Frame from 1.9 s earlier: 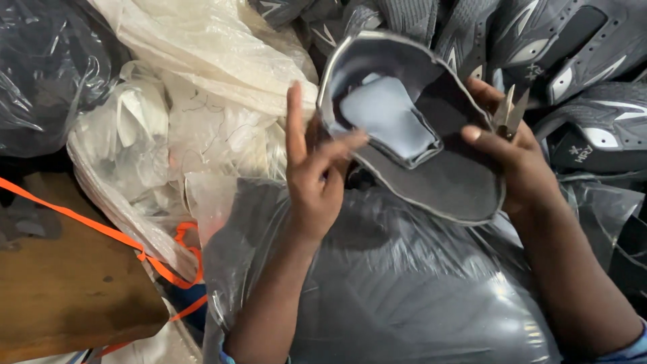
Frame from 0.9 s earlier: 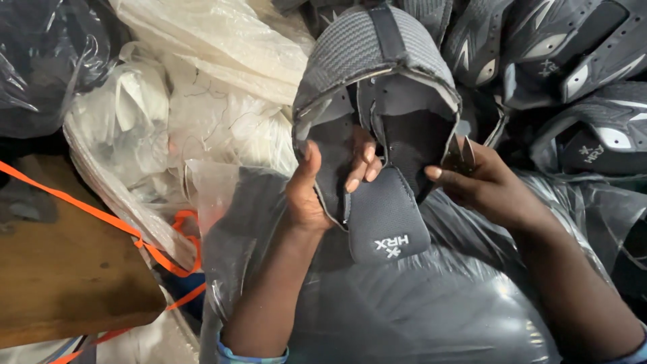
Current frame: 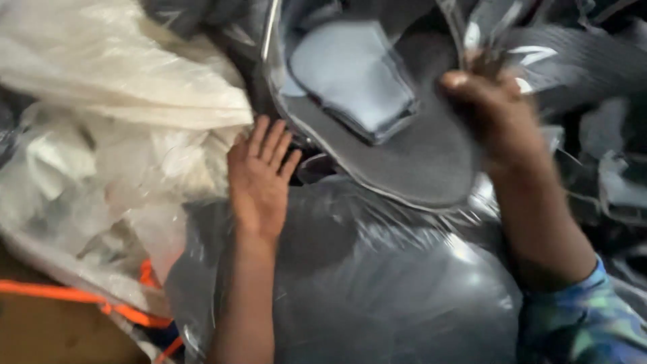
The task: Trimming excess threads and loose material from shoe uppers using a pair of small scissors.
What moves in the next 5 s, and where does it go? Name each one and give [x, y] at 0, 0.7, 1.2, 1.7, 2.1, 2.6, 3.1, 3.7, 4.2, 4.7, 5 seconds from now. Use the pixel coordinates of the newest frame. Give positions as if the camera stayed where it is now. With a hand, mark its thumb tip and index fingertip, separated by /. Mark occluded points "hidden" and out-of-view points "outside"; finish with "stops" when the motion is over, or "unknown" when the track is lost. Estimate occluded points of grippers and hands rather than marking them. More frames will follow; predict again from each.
small metal thread snips: [487, 61] [433, 113] [405, 140] [405, 189] hidden hidden hidden [342, 133] [340, 134] stops
grey knit shoe upper: hidden [359, 109] [359, 109] [369, 127] [347, 84] [369, 78] [371, 82] [327, 79] [264, 112] [320, 101] [275, 118]
grey knit shoe upper: hidden hidden hidden hidden [344, 154] [344, 154] [344, 154] [344, 154] [336, 178] [345, 188] [348, 151]
left hand: [237, 143]/[267, 117] [284, 146]/[293, 122] [270, 145]/[277, 123] [352, 177]/[314, 117] [298, 146]/[305, 145] [297, 139]/[297, 129] [300, 140]/[299, 127] [258, 141]/[248, 124] [245, 190]/[243, 177] [300, 202]/[290, 183] [292, 166]/[274, 148]
right hand: [486, 86]/[473, 87] [492, 108]/[485, 90] [403, 151]/[397, 134] [410, 166]/[396, 160] [425, 191]/[425, 179] [343, 159]/[340, 150] [333, 157]/[328, 142] [344, 152]/[345, 140] [360, 133]/[357, 126] [370, 162]/[358, 145] [341, 153]/[329, 132]

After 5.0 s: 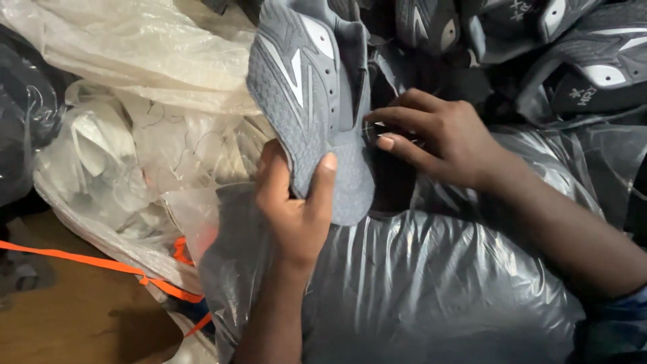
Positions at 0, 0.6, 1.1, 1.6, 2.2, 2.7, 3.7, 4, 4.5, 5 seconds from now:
small metal thread snips: [378, 128] [387, 124] hidden hidden [554, 26] [518, 69] [429, 120] [415, 213] [420, 206] [422, 213]
grey knit shoe upper: [315, 106] [251, 131] [430, 158] [339, 149] [202, 143] [393, 203] [391, 196] [379, 196] stops
grey knit shoe upper: [392, 147] [378, 148] hidden hidden [441, 61] [443, 64] [453, 65] stops
left hand: [333, 162]/[314, 141] [234, 178]/[214, 166] [333, 243]/[325, 208] [279, 192]/[253, 149] [226, 227]/[225, 203] [349, 233]/[340, 191] [406, 209]/[390, 212] [391, 204]/[378, 202] [398, 214]/[385, 212] [404, 232]/[397, 227]
right hand: [384, 148]/[372, 123] [384, 144]/[378, 114] [388, 180]/[387, 133] [411, 127]/[409, 92] [510, 34]/outside [482, 84]/[493, 51] [425, 145]/[418, 101] [435, 228]/[402, 206] [433, 224]/[415, 195] [431, 229]/[415, 200]

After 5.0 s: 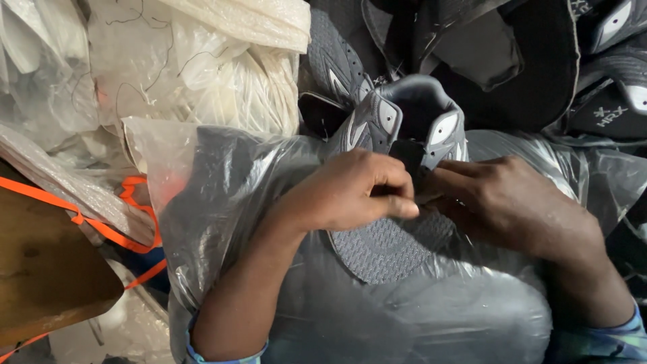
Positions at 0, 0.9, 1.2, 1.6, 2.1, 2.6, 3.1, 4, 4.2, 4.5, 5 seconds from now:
small metal thread snips: [430, 200] [394, 184] [391, 186] [438, 146] [461, 99] [509, 103] [534, 111] [504, 141] [466, 149] [507, 135] [497, 140]
grey knit shoe upper: [396, 177] [392, 171] [390, 172] [390, 167] [397, 170] [389, 111] [432, 101] [389, 116] [383, 114] [384, 111] [387, 109]
left hand: [414, 217]/[404, 210] [363, 185]/[364, 176] [361, 189]/[360, 184] [322, 113]/[311, 81] [408, 161]/[378, 81] [365, 105]/[311, 35] [397, 130]/[346, 38] [398, 138]/[385, 138] [394, 133]/[386, 125] [388, 134]/[378, 138] [390, 131]/[366, 150]
right hand: [436, 218]/[424, 186] [410, 207]/[407, 172] [418, 210]/[408, 176] [449, 162]/[448, 133] [458, 114]/[458, 71] [488, 104]/[462, 86] [496, 123]/[519, 82] [467, 135]/[465, 118] [459, 152]/[455, 132] [479, 132]/[477, 125] [483, 141]/[482, 127]

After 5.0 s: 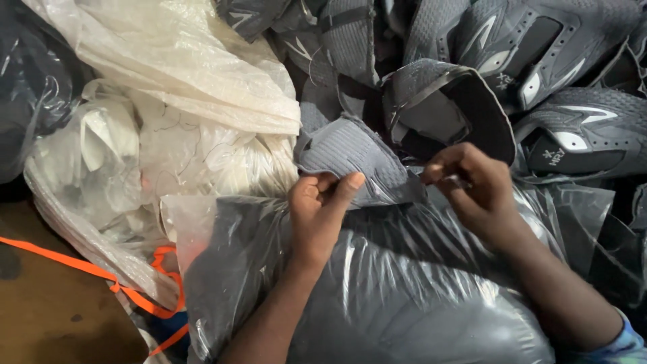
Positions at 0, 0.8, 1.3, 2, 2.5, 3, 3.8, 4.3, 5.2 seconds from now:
small metal thread snips: [450, 179] [413, 174] [422, 168] [470, 218] [452, 183] [473, 148] [463, 165] [450, 160] [445, 179]
grey knit shoe upper: [356, 164] [356, 166] [353, 164] [398, 178] [404, 118] [388, 103] [366, 117] [369, 125] [381, 134]
left hand: [359, 179]/[345, 195] [361, 178]/[345, 199] [357, 178]/[345, 191] [381, 258]/[371, 168] [385, 215]/[384, 185] [359, 199]/[377, 182] [389, 204]/[371, 182] [378, 203]/[376, 169] [382, 199]/[351, 145]
right hand: [440, 181]/[436, 170] [413, 185]/[415, 166] [428, 175]/[429, 164] [453, 221]/[448, 198] [423, 196]/[419, 161] [443, 154]/[437, 138] [428, 171]/[443, 140] [447, 157]/[451, 146] [426, 189]/[429, 180]

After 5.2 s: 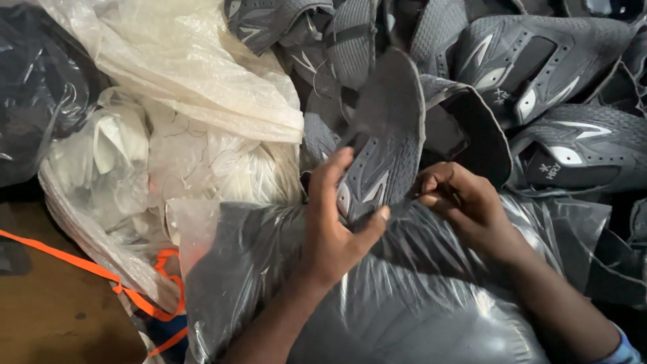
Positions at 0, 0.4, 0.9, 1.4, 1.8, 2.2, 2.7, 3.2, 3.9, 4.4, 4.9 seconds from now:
small metal thread snips: [445, 192] [437, 217] [440, 209] [407, 200] [462, 159] [465, 151] [462, 147] [459, 172] [454, 166] [440, 175] [388, 214]
grey knit shoe upper: [382, 147] [370, 140] [365, 137] [369, 139] [391, 145] [394, 133] [395, 131] [382, 147] [378, 205] [369, 215] [367, 211]
left hand: [382, 210]/[352, 156] [394, 219]/[397, 190] [389, 205]/[381, 199] [398, 212]/[388, 205] [353, 194]/[354, 192] [300, 150]/[275, 133] [335, 166]/[335, 163] [314, 161]/[315, 127] [330, 180]/[310, 152] [388, 215]/[370, 212] [378, 197]/[364, 202]
right hand: [426, 201]/[429, 192] [420, 226]/[420, 217] [418, 233]/[419, 204] [417, 209]/[406, 186] [425, 180]/[453, 106] [433, 172]/[437, 137] [434, 157]/[439, 122] [444, 173]/[440, 175] [432, 179]/[436, 141] [419, 198]/[412, 160] [396, 223]/[393, 205]

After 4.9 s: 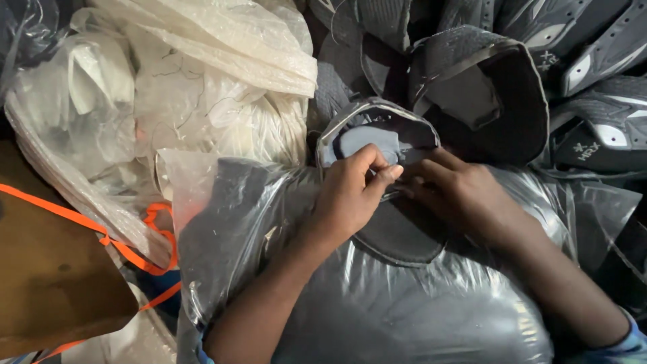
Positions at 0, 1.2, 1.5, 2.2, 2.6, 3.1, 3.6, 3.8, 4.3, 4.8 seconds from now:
small metal thread snips: [406, 187] [405, 183] [464, 154] [479, 148] [490, 130] [446, 163] [423, 161] [421, 165] [422, 165] [463, 138]
grey knit shoe upper: [384, 182] [390, 181] [386, 152] [392, 124] [404, 116] [385, 108] [379, 106] [384, 106] [391, 106] [397, 103]
left hand: [399, 168]/[381, 171] [345, 148]/[325, 113] [329, 123]/[312, 81] [349, 171]/[369, 151] [366, 191]/[375, 114] [364, 181]/[362, 102] [361, 179]/[354, 100] [362, 179]/[356, 100] [364, 180]/[366, 104] [366, 161]/[371, 104]
right hand: [415, 197]/[414, 177] [407, 202]/[407, 173] [438, 158]/[443, 138] [451, 153]/[445, 168] [470, 127]/[459, 140] [439, 164]/[436, 145] [425, 172]/[415, 147] [422, 178]/[420, 156] [428, 174]/[430, 156] [450, 141]/[459, 103]

